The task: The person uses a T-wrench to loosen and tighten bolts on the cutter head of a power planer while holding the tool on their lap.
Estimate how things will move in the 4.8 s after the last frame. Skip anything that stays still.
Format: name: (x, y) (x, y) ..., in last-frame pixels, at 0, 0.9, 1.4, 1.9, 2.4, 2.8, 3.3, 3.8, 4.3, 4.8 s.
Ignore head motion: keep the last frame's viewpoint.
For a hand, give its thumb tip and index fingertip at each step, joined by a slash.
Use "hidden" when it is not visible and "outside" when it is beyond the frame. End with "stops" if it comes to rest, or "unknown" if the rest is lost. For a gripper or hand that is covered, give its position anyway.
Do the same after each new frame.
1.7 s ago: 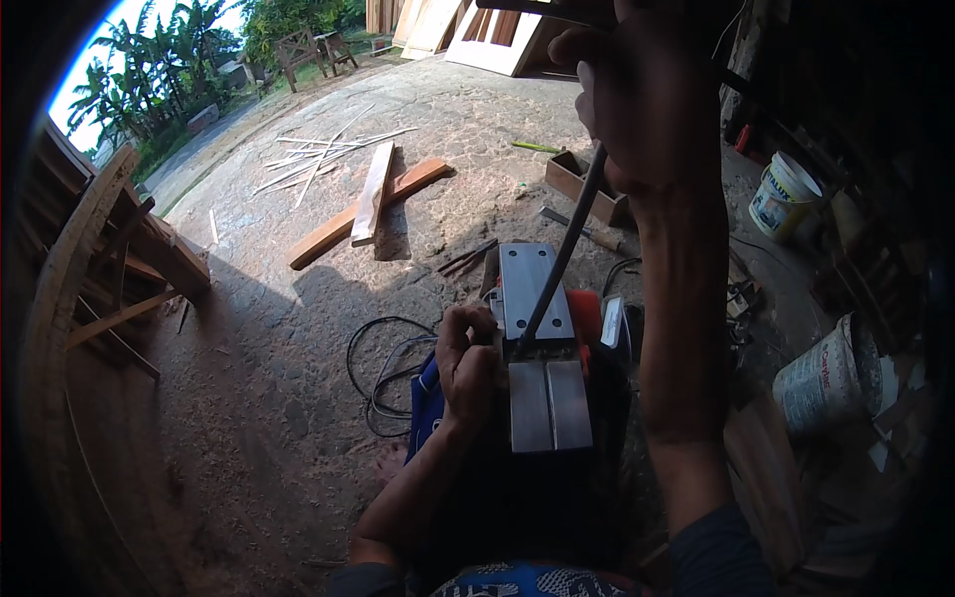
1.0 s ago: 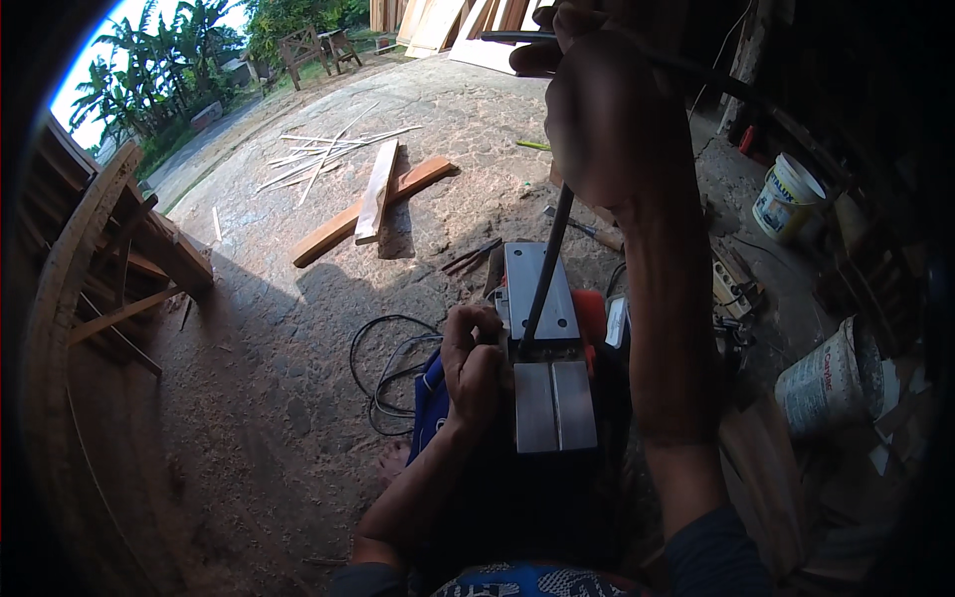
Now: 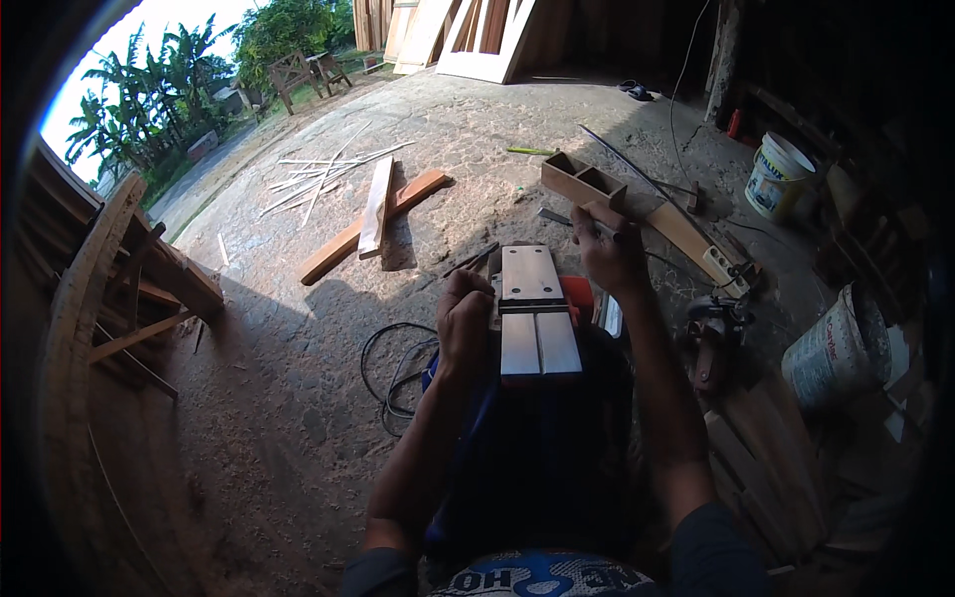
red power planer with metal sole: (536, 310) (526, 295) (528, 294) (528, 294) (528, 295) (525, 293) (524, 294) (528, 294) (519, 295) (516, 293)
metal T-wrench: (600, 230) (579, 265) (580, 267) (579, 269) (580, 270) (580, 269) (576, 271) (585, 274) (577, 274) (577, 275)
left hand: (485, 302)/(487, 294) (482, 282)/(486, 282) (481, 281)/(486, 279) (481, 284)/(487, 282) (491, 286)/(483, 283) (486, 283)/(483, 282) (479, 284)/(484, 281) (487, 279)/(488, 278) (473, 278)/(477, 276) (472, 279)/(479, 282)
right hand: (574, 211)/(577, 217) (564, 245)/(570, 255) (566, 245)/(571, 257) (564, 245)/(570, 257) stops

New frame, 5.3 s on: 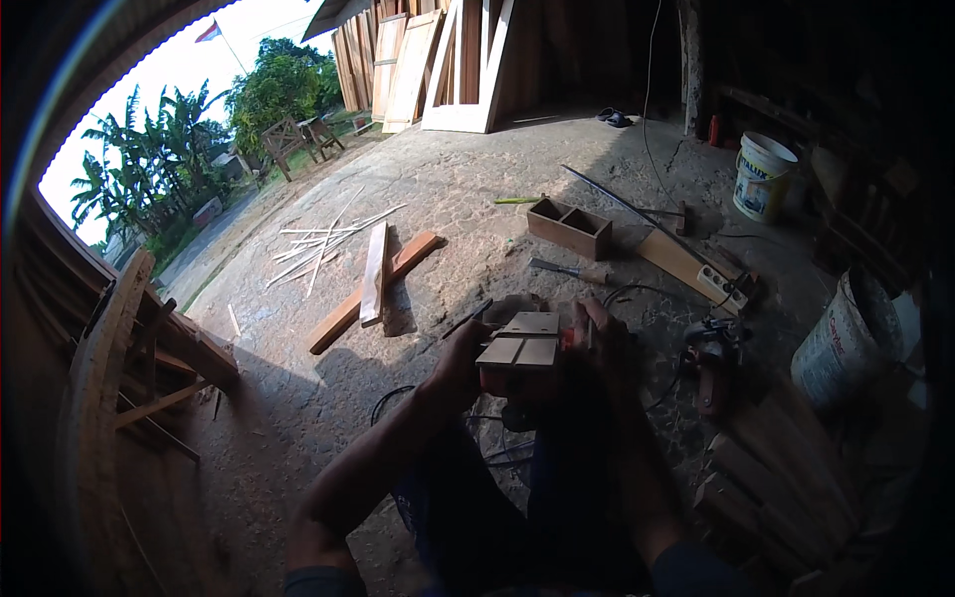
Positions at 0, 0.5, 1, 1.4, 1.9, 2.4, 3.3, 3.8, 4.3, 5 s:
red power planer with metal sole: (522, 346) (497, 355) (465, 381) (471, 388) (473, 394) stops
metal T-wrench: (588, 331) (563, 333) (569, 315) (542, 346) (518, 363) (519, 374) (521, 370) (527, 378) (536, 393) (533, 387)
left hand: (497, 342)/(515, 335) (464, 342)/(492, 326) (435, 373)/(445, 350) (451, 385)/(456, 358) (461, 391)/(450, 375) (463, 402)/(451, 374) (465, 398)/(455, 375) stops
right hand: (578, 307)/(580, 312) (562, 309)/(566, 309) (614, 293)/(623, 283) (594, 329)/(602, 345) (585, 385)/(571, 377) (579, 396)/(562, 393) (570, 389)/(560, 389) (566, 401)/(558, 394) (584, 417)/(568, 411) (576, 409)/(569, 401)

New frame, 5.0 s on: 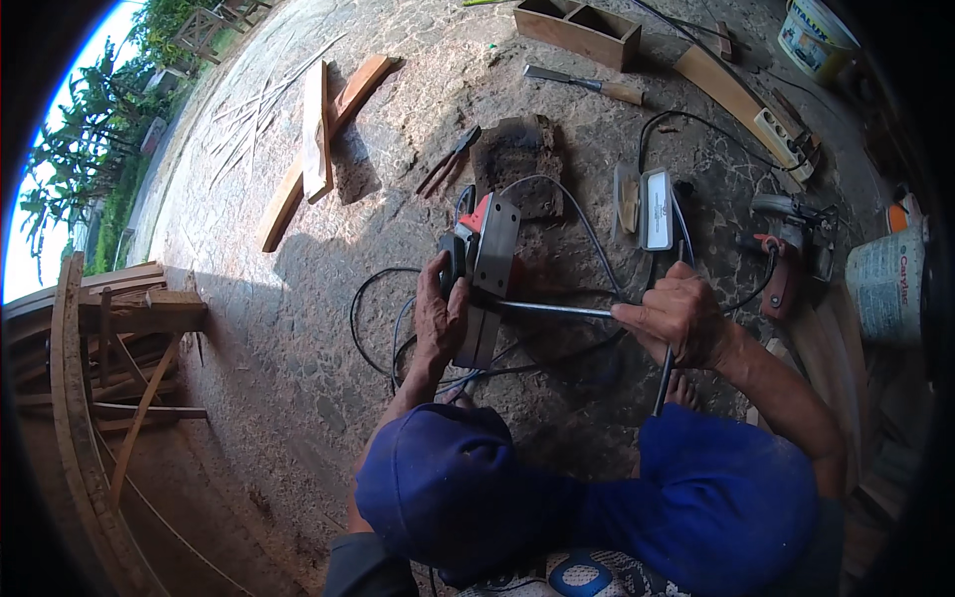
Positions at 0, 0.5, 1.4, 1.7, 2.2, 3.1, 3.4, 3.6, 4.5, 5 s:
red power planer with metal sole: (482, 284) (482, 286) (484, 281) (485, 284) (487, 284) (459, 252) (491, 183) (517, 134) (580, 317) (581, 282)
metal T-wrench: (579, 312) (584, 320) (589, 324) (586, 312) (587, 310) (575, 306) (601, 479) stops
left hand: (462, 282)/(442, 255) (460, 281)/(442, 254) (461, 281)/(441, 255) (461, 282)/(440, 256) (464, 285)/(443, 257) (409, 243)/(409, 220) (373, 158)/(435, 137) (294, 230)/(344, 108) (429, 368)/(428, 274) (429, 321)/(447, 317)
right hand: (634, 323)/(626, 312) (636, 324)/(624, 307) (648, 336)/(626, 332) (645, 322)/(630, 316) (641, 305)/(633, 298) (616, 364)/(596, 334) (609, 115)/(588, 79) (603, 105)/(605, 55) (666, 291)/(598, 243) (657, 205)/(596, 209)

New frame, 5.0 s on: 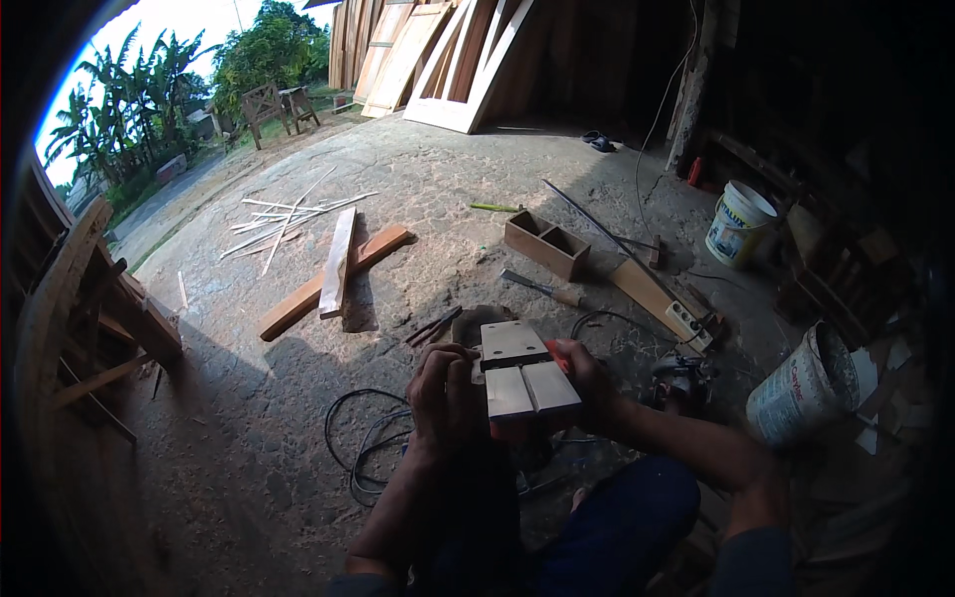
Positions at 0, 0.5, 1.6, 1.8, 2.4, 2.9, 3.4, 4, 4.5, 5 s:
red power planer with metal sole: (524, 372) (517, 367) (513, 365) (512, 364) (501, 365) (509, 360) (508, 362) (506, 361) (508, 362) (514, 360)
right hand: (564, 342)/(534, 351) (560, 332)/(523, 352) (556, 342)/(526, 351) (553, 344)/(528, 350) (544, 345)/(521, 348) (543, 338)/(511, 348) (545, 340)/(516, 342) (539, 342)/(516, 339) (543, 341)/(519, 344) (553, 341)/(520, 343)

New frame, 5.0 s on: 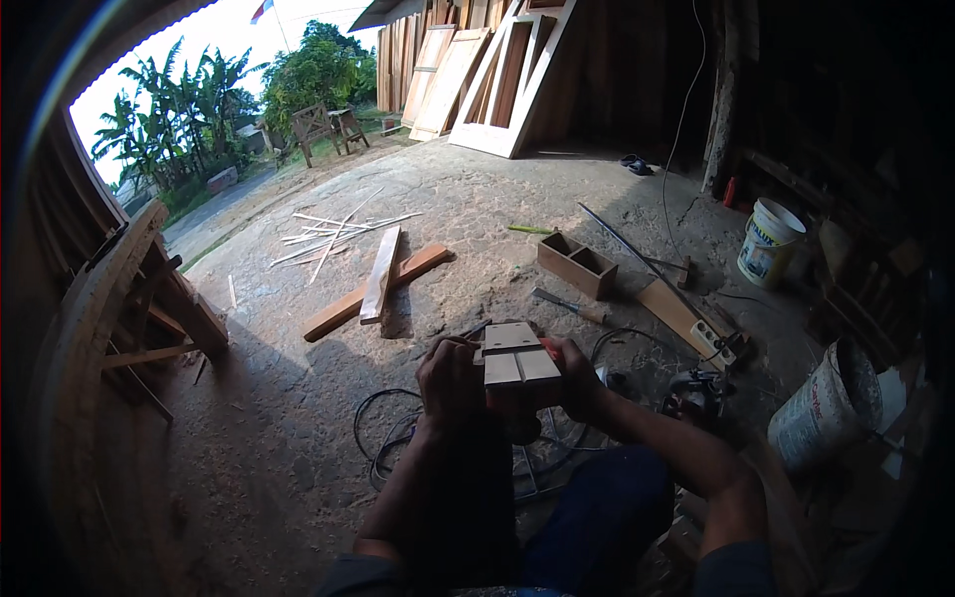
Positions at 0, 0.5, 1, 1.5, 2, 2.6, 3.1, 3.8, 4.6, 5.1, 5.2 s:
red power planer with metal sole: (516, 360) (513, 358) (504, 359) (496, 361) (496, 360) (495, 360) (488, 358) (513, 360) (504, 358) stops

